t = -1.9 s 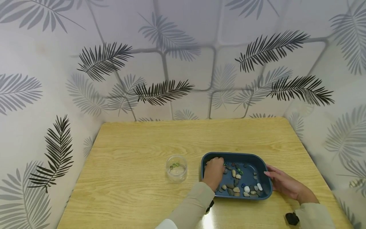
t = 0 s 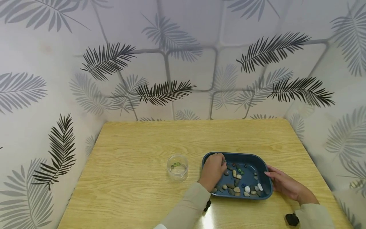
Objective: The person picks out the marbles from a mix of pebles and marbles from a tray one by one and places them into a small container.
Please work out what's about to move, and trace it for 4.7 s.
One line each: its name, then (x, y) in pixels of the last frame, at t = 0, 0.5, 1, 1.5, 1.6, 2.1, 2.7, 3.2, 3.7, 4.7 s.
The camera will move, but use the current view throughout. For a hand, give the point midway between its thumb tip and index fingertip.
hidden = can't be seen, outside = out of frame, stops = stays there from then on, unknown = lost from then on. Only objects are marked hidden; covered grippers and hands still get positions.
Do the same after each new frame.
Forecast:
yellow-green glass marble: hidden (222, 157) (205, 155) (182, 158) (180, 159) (179, 161) (180, 160) (180, 169) stops
left hand: (223, 158) (221, 155) (205, 152) (184, 156) (181, 156) (181, 159) (182, 158) (183, 157) (192, 156) (219, 157)

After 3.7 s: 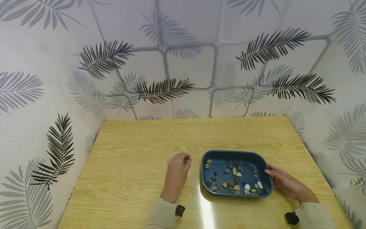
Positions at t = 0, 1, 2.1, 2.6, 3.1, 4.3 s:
left hand: (191, 155) (218, 155) (226, 156) (226, 158) stops

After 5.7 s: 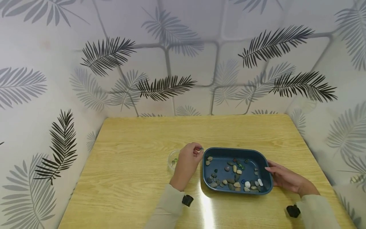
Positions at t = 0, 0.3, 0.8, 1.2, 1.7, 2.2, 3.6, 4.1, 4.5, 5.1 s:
pale blue glass marble: (202, 150) (192, 150) (179, 154) (179, 155) (183, 167) hidden hidden hidden hidden hidden
left hand: (202, 147) (193, 147) (182, 151) (182, 152) (182, 152) (187, 151) (237, 171) (241, 172) (242, 173) (241, 176)

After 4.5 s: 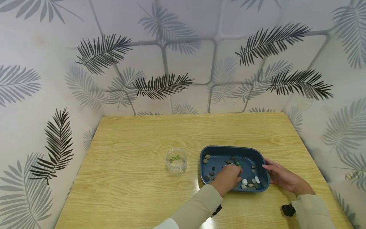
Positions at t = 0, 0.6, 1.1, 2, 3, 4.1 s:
dark blue glass marble: hidden hidden hidden (244, 169) (214, 158) (180, 156)
left hand: (239, 171) (239, 174) (238, 173) (241, 166) (213, 156) (182, 154)

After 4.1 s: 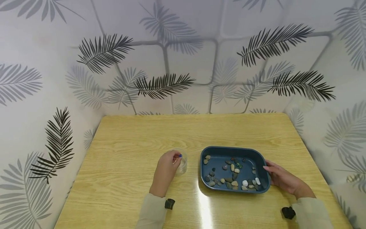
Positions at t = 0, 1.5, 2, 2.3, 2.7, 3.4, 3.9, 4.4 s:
left hand: (182, 154) (189, 151) (200, 154) (208, 156) (221, 159) (234, 161) stops

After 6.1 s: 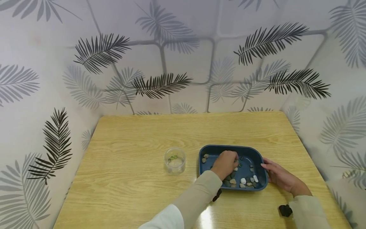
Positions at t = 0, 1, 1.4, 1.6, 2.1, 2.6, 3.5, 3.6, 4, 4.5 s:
green glass marble: hidden (227, 159) (214, 163) (205, 162) (182, 161) (175, 160) (176, 163) (179, 158) stops
left hand: (235, 157) (225, 157) (213, 160) (205, 159) (184, 158) (177, 158) (179, 161) (179, 160) (182, 159) (194, 160)

